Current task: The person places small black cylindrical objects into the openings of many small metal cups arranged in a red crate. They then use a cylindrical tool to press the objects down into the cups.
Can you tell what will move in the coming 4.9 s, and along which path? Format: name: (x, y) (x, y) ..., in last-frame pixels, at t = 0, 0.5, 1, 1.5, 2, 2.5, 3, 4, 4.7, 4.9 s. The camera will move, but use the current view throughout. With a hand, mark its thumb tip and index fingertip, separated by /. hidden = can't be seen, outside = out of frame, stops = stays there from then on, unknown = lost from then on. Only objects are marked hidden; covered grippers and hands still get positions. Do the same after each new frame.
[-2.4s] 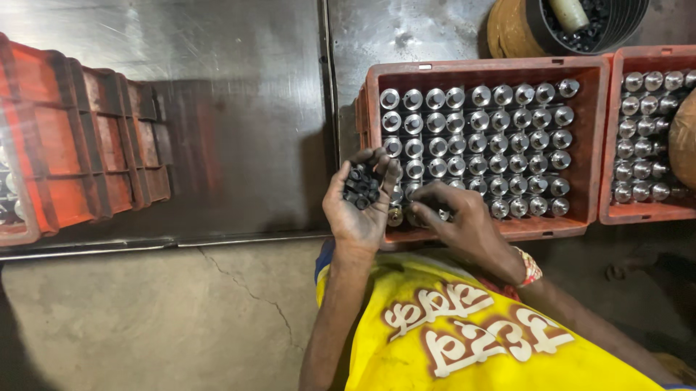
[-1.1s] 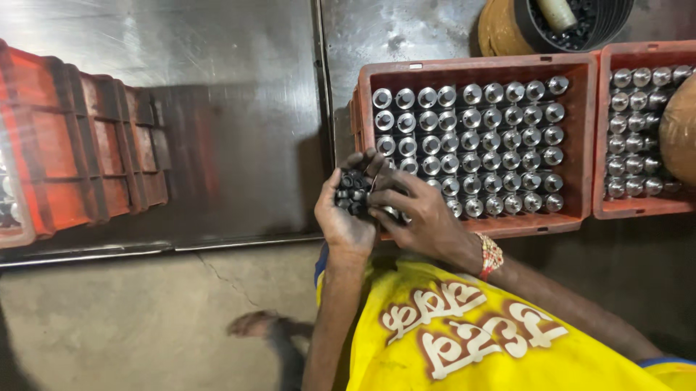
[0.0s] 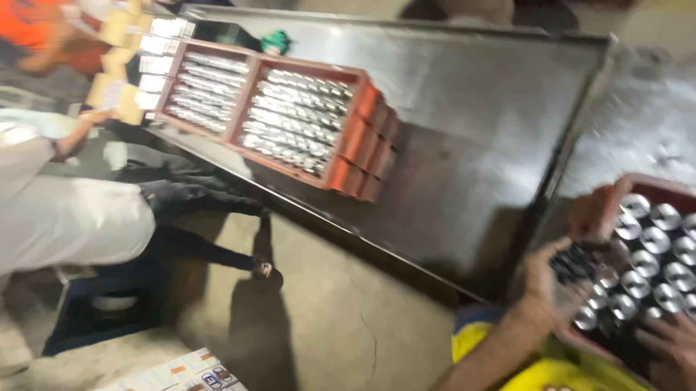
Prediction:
handful of small black cylindrical inserts: (573, 264) (565, 253) (579, 265) (573, 278) (573, 253) (568, 255) (572, 256) (586, 279) (598, 286) (596, 288)
left hand: (570, 225)/(590, 227) (555, 217)/(598, 226) (552, 237)/(570, 237) (561, 253)/(586, 257) (565, 218)/(598, 225) (565, 214)/(608, 222) (573, 209)/(614, 221) (575, 255)/(602, 261) (589, 263)/(634, 265) (589, 265)/(631, 267)
right hand: (619, 349)/(610, 320) (554, 273)/(557, 256) (631, 312)/(628, 300) (673, 369)/(664, 352) (586, 289)/(590, 270) (549, 266)/(548, 244) (558, 262)/(558, 238) (688, 374)/(688, 363) (614, 316)/(626, 299) (606, 325)/(620, 314)

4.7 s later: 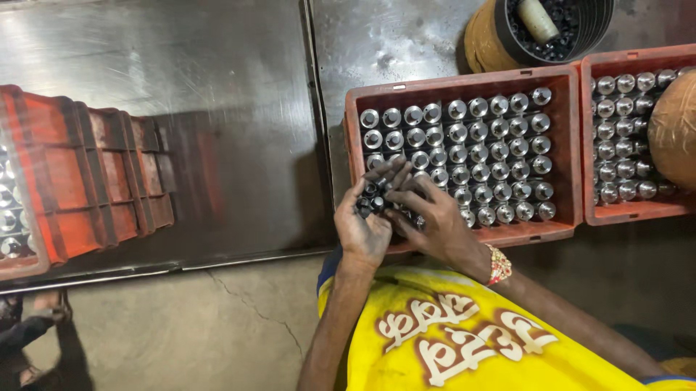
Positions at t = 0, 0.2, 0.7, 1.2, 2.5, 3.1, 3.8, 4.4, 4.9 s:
handful of small black cylindrical inserts: (373, 199) (374, 200) (377, 195) (376, 195) (389, 197) (391, 197) (394, 205) (388, 204) (398, 205)
left hand: (359, 183)/(386, 166) (360, 184)/(387, 169) (365, 178)/(390, 170) (365, 178)/(390, 170) (380, 178)/(405, 172) (385, 175)/(412, 169) (388, 188)/(415, 181) (384, 185)/(412, 181) (392, 185)/(421, 175)
right hand: (392, 218)/(392, 200) (392, 228)/(395, 214) (469, 231)/(471, 219) (481, 230)/(479, 217) (494, 226)/(496, 212) (488, 215)/(492, 205) (443, 211)/(446, 197) (506, 235)/(513, 228) (421, 223)/(427, 202)

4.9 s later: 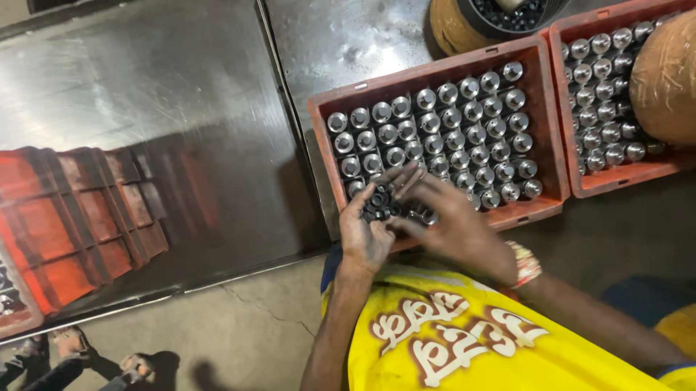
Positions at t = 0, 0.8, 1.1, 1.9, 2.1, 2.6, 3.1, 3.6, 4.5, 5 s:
handful of small black cylindrical inserts: (380, 203) (374, 201) (373, 203) (386, 207) (401, 210) (393, 207) (386, 205) (408, 183) hidden hidden
cream cylindrical pressing tool: (509, 3) (509, 3) (509, 3) (509, 3) (509, 3) (509, 3) (509, 3) (509, 3) outside outside
left hand: (370, 184)/(399, 169) (369, 182)/(398, 172) (367, 183)/(396, 174) (383, 188)/(411, 175) (399, 192)/(426, 182) (391, 188)/(421, 179) (385, 186)/(415, 176) (401, 166)/(426, 161) (359, 212)/(331, 195) (359, 205)/(330, 192)
right hand: (404, 219)/(407, 197) (521, 198)/(527, 191) (513, 200)/(518, 193) (423, 208)/(422, 190) (434, 211)/(437, 198) (507, 192)/(511, 177) (547, 210)/(548, 192) (479, 169)/(453, 173) outside outside

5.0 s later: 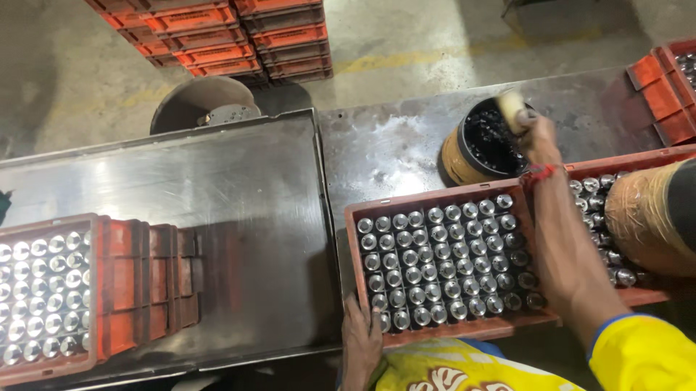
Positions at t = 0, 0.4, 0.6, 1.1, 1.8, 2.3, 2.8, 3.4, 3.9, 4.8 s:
cream cylindrical pressing tool: (514, 112) (455, 184) (426, 205) (368, 234) (432, 213) (462, 217) (469, 221) (503, 209) (558, 197) hidden
left hand: (377, 307)/(352, 293) (380, 310)/(359, 296) (380, 307)/(361, 293) (382, 302)/(363, 291) (386, 286)/(359, 276) (388, 293)/(357, 277) (385, 295)/(361, 283) (385, 295)/(360, 282) (384, 293)/(353, 281) (371, 292)/(351, 284)
right hand: (502, 100)/(501, 88) (435, 197)/(477, 145) (419, 209)/(444, 176) (378, 229)/(378, 208) (418, 211)/(421, 201) (455, 210)/(461, 198) (486, 202)/(497, 193) (504, 190)/(512, 185) (530, 183)/(537, 181) (352, 350)/(318, 342)

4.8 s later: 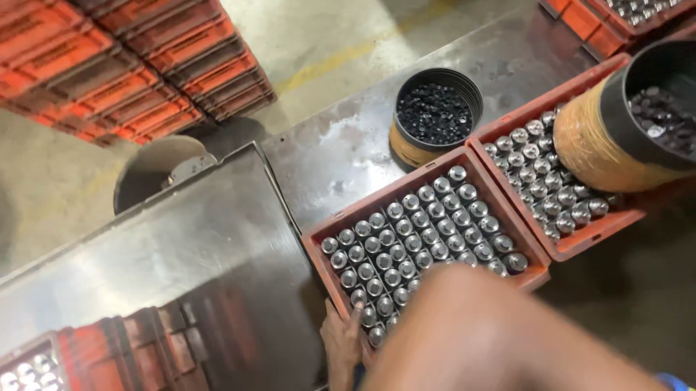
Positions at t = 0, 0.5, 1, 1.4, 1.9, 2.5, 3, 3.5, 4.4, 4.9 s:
cream cylindrical pressing tool: hidden hidden hidden (492, 311) (500, 292) (493, 228) (501, 179) (477, 194) (410, 223) (377, 249)
left hand: (360, 302)/(342, 300) (359, 284)/(342, 283) (318, 304)/(296, 298) (468, 326)/(444, 289) (590, 336)/(576, 293) (506, 317)/(494, 282) (378, 320)/(354, 310) (372, 312)/(353, 313) (378, 309)/(351, 303) (379, 310)/(348, 302)

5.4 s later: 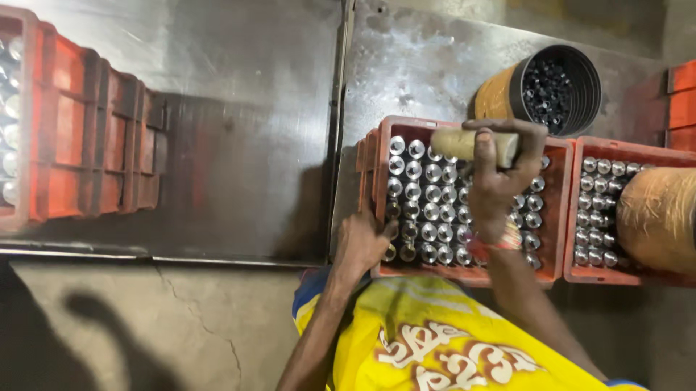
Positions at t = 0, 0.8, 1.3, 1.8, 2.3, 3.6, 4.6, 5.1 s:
cream cylindrical pressing tool: (474, 146) (446, 197) (470, 206) (564, 220) (600, 219) (556, 234) (554, 234) (474, 223)
left hand: (396, 223)/(373, 213) (397, 227)/(370, 206) (397, 226)/(365, 202) (393, 228)/(361, 208) (392, 230)/(358, 208) (392, 232)/(358, 212) (397, 229)/(363, 207) (397, 230)/(365, 209)
right hand: (466, 135)/(474, 127) (435, 192)/(444, 177) (485, 205)/(491, 192) (561, 202)/(576, 199) (580, 204)/(596, 200) (554, 232)/(571, 226) (515, 217)/(531, 209) (464, 219)/(480, 210)

